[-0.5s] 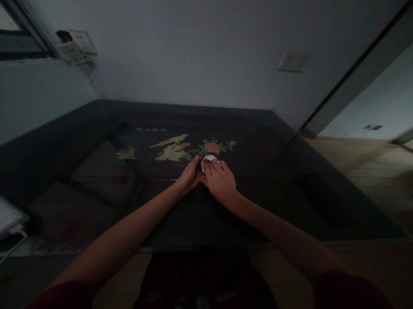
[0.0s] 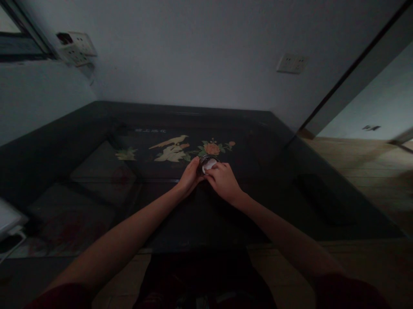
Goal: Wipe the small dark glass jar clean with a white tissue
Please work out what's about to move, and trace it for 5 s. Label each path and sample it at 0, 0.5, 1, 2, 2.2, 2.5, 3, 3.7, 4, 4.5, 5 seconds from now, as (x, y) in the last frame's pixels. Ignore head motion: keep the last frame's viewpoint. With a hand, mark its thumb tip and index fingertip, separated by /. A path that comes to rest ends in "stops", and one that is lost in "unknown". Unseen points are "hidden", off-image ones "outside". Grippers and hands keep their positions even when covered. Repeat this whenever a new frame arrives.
small dark glass jar: (205, 167) (204, 165) (207, 165) (206, 165) (207, 165) (208, 165) (207, 162) (226, 156) (231, 153) (219, 161) (213, 166)
white tissue: (209, 164) (231, 150) (227, 157) (225, 155) (226, 156) (224, 156) (207, 146) (204, 151) (202, 153) (201, 152) (201, 159)
left hand: (201, 157)/(205, 159) (196, 155)/(206, 155) (197, 152)/(210, 155) (197, 154)/(210, 156) (197, 154)/(209, 155) (198, 155)/(210, 156) (197, 153)/(207, 153) (206, 158)/(207, 156) (204, 159)/(202, 153) (206, 161)/(201, 162) (200, 153)/(204, 147)
right hand: (205, 175)/(205, 177) (238, 147)/(233, 143) (226, 159)/(226, 151) (232, 157)/(232, 148) (233, 156)/(234, 148) (234, 153)/(233, 147) (201, 182)/(214, 150) (216, 167)/(229, 149) (222, 161)/(231, 146) (211, 172)/(219, 153) (205, 178)/(213, 156)

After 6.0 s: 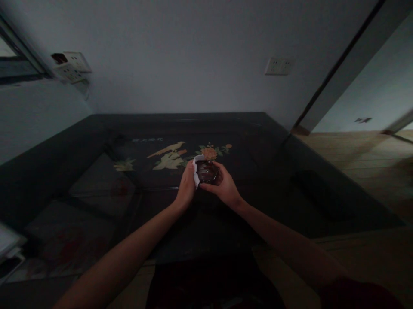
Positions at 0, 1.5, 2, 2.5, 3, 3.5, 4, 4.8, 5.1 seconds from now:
small dark glass jar: (208, 173) (212, 170) (206, 177) (213, 170) (214, 169) (206, 176) (216, 167) (220, 162) (211, 173)
white tissue: (196, 169) (201, 173) (197, 164) (200, 171) (201, 173) (194, 169) (205, 175) (209, 177) (200, 172)
left hand: (195, 163)/(201, 160) (199, 167)/(201, 158) (193, 161)/(202, 163) (199, 168)/(202, 158) (198, 168)/(201, 156) (192, 163)/(203, 163) (202, 172)/(201, 158) (201, 174)/(204, 160) (191, 166)/(198, 160)
right hand: (200, 186)/(208, 163) (202, 184)/(213, 162) (198, 194)/(206, 167) (204, 184)/(215, 162) (204, 181)/(216, 161) (198, 194)/(207, 167) (207, 178)/(218, 160) (210, 173)/(222, 158) (199, 187)/(209, 165)

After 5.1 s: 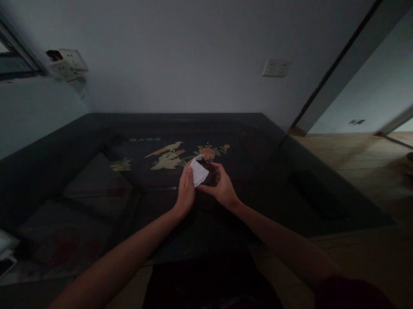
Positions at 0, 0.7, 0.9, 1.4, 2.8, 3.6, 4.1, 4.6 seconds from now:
small dark glass jar: (210, 173) (213, 167) (207, 174) (217, 165) (213, 171) (213, 172) (208, 174) (203, 179)
white tissue: (198, 172) (200, 173) (195, 169) (208, 176) (203, 175) (201, 174) (196, 168) (198, 166)
left hand: (190, 166)/(196, 161) (194, 168)/(199, 161) (188, 164)/(196, 164) (201, 171)/(203, 158) (197, 171)/(197, 161) (196, 170)/(196, 162) (191, 168)/(197, 164) (193, 163)/(198, 166)
right hand: (197, 187)/(208, 165) (202, 181)/(214, 160) (195, 191)/(206, 165) (205, 178)/(217, 159) (200, 185)/(211, 164) (199, 184)/(210, 163) (197, 188)/(207, 165) (195, 194)/(204, 166)

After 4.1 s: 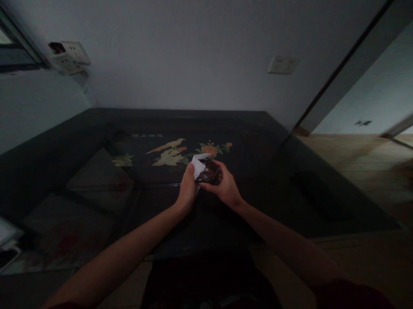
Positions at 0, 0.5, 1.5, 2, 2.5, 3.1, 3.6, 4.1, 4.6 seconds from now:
small dark glass jar: (210, 172) (205, 176) (213, 171) (212, 173) (219, 166) (212, 170) (214, 171) (221, 164) (211, 173)
white tissue: (198, 165) (200, 163) (202, 164) (201, 163) (208, 169) (201, 163) (202, 161) (210, 166) (202, 158)
left hand: (193, 165)/(199, 161) (195, 160)/(200, 163) (197, 162)/(203, 159) (195, 161)/(202, 160) (209, 174)/(200, 160) (196, 163)/(201, 158) (200, 164)/(202, 158) (211, 175)/(205, 159) (196, 162)/(200, 153)
right hand: (199, 185)/(209, 163) (197, 191)/(206, 164) (202, 183)/(211, 160) (200, 185)/(210, 162) (206, 176)/(217, 157) (201, 182)/(211, 162) (202, 182)/(213, 161) (210, 173)/(219, 157) (201, 184)/(211, 163)

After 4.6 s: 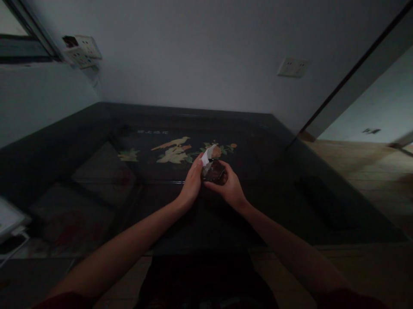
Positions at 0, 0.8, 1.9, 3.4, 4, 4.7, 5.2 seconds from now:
small dark glass jar: (215, 173) (228, 167) (228, 167) (221, 169) (212, 175) (213, 174) (217, 167)
white tissue: (207, 157) (216, 166) (216, 164) (209, 166) (206, 162) (204, 165) (204, 170)
left hand: (201, 161)/(205, 152) (220, 180)/(208, 159) (206, 163)/(214, 156) (206, 168)/(206, 158) (199, 159)/(207, 163) (199, 158)/(208, 162) (202, 161)/(209, 159)
right hand: (205, 183)/(215, 163) (214, 173)/(224, 158) (213, 175)/(224, 158) (209, 177)/(219, 159) (204, 186)/(212, 164) (204, 186)/(212, 164) (209, 179)/(220, 155)

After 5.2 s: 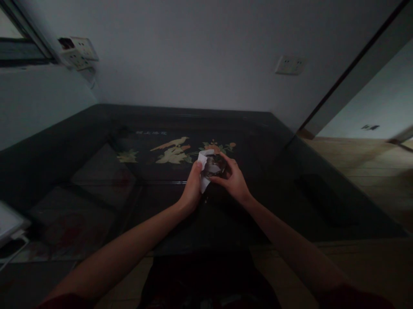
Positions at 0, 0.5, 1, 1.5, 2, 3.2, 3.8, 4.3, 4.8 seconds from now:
small dark glass jar: (217, 167) (216, 164) (213, 163) (218, 166) (219, 167) (206, 175) (221, 170) (213, 171) (216, 169)
white tissue: (203, 169) (202, 171) (203, 172) (208, 173) (208, 170) (201, 161) (209, 169) (201, 163) (202, 162)
left hand: (201, 161)/(208, 158) (197, 159)/(206, 156) (199, 161)/(204, 156) (204, 166)/(207, 157) (202, 166)/(203, 156) (193, 157)/(198, 161) (204, 168)/(203, 156) (196, 161)/(202, 158) (201, 164)/(203, 156)
right hand: (209, 179)/(219, 154) (212, 175)/(219, 155) (210, 176)/(216, 152) (207, 179)/(222, 151) (208, 178)/(216, 155) (200, 187)/(205, 165) (207, 176)/(214, 159) (204, 179)/(209, 162) (207, 176)/(214, 160)

